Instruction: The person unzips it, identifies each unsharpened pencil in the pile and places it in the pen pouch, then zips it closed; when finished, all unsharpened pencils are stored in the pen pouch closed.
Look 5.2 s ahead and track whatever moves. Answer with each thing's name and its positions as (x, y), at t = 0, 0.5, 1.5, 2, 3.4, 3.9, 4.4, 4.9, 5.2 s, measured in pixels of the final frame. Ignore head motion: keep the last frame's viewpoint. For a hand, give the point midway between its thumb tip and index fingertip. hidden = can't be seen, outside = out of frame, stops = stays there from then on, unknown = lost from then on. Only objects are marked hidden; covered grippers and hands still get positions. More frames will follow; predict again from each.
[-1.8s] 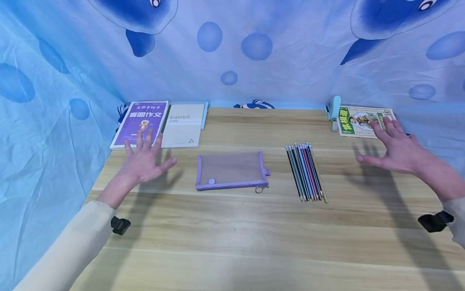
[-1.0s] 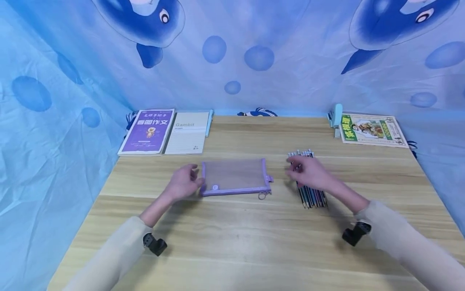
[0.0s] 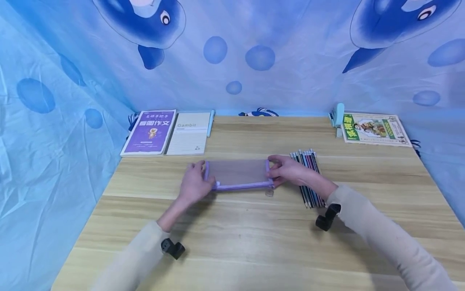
left hand: (208, 172) (268, 194) (263, 188) (258, 190) (198, 191) (232, 183) (238, 180) stops
right hand: (264, 167) (266, 168) (265, 169) (266, 169) (269, 167) (268, 165) (291, 167) (301, 174) (298, 171)

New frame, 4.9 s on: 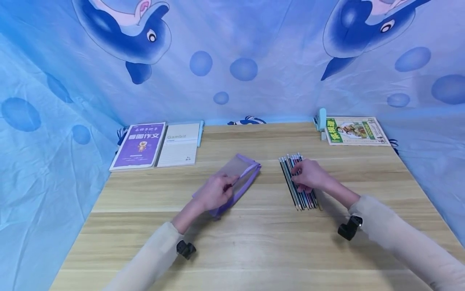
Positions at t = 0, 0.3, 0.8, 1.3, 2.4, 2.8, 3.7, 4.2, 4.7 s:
left hand: (231, 184) (231, 184) (232, 183) (232, 180) (229, 170) stops
right hand: (289, 177) (287, 174) (285, 172) (282, 176) (237, 168) (239, 169) (291, 175) (288, 176) (285, 171)

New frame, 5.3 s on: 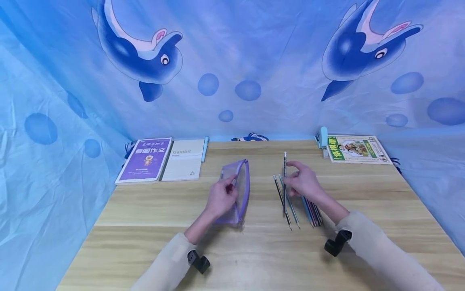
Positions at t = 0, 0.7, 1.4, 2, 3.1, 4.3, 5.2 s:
dark blue unsharpened pencil: (284, 184) (256, 177) (245, 181) hidden hidden hidden hidden
red unsharpened pencil: hidden hidden hidden hidden hidden (309, 202) (268, 174)
right hand: (283, 172) (257, 167) (245, 177) (245, 178) (300, 191) (295, 194) (268, 170)

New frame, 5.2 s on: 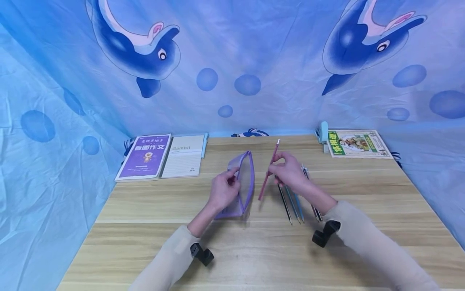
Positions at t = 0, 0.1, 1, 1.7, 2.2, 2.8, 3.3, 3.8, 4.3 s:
red unsharpened pencil: (269, 170) (263, 168) (244, 175) hidden hidden hidden hidden hidden hidden
black striped unsharpened pencil: hidden hidden hidden hidden (312, 193) (312, 193) (311, 195) (306, 196) (291, 184)
right hand: (269, 166) (263, 165) (241, 178) (274, 173) (309, 184) (304, 188) (299, 185) (297, 183) (288, 170)

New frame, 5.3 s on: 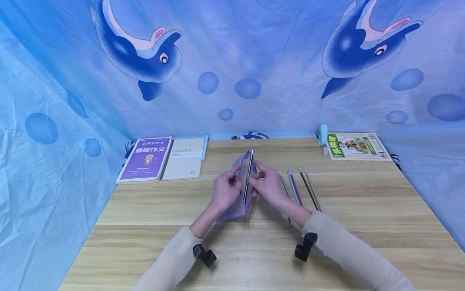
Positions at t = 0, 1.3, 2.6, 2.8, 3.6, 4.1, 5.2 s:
purple mesh pen pouch: (240, 187) (245, 186) (245, 186) (244, 186) (244, 186) (243, 186) (244, 195)
natural wood unsharpened pencil: (314, 192) (314, 192) (320, 194) (311, 188) (263, 169) (253, 175) hidden
left hand: (235, 176) (237, 176) (237, 176) (237, 176) (238, 176) (239, 175) (237, 186)
right hand: (247, 169) (311, 185) (314, 183) (307, 174) (264, 155) (251, 167) (266, 177)

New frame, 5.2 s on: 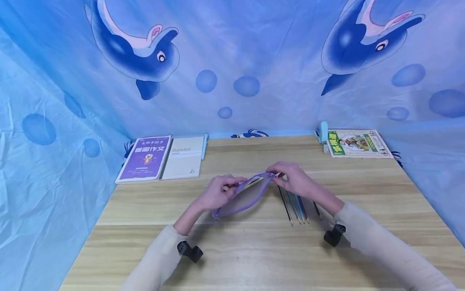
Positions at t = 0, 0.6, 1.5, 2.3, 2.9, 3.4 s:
purple mesh pen pouch: (243, 195) (240, 181) (250, 177) (247, 172) (234, 181) (237, 184)
left hand: (236, 186) (204, 190) (206, 194) (204, 188) (197, 185) (200, 189)
right hand: (266, 176) (268, 168) (193, 193) (211, 184) (264, 168) (271, 179)

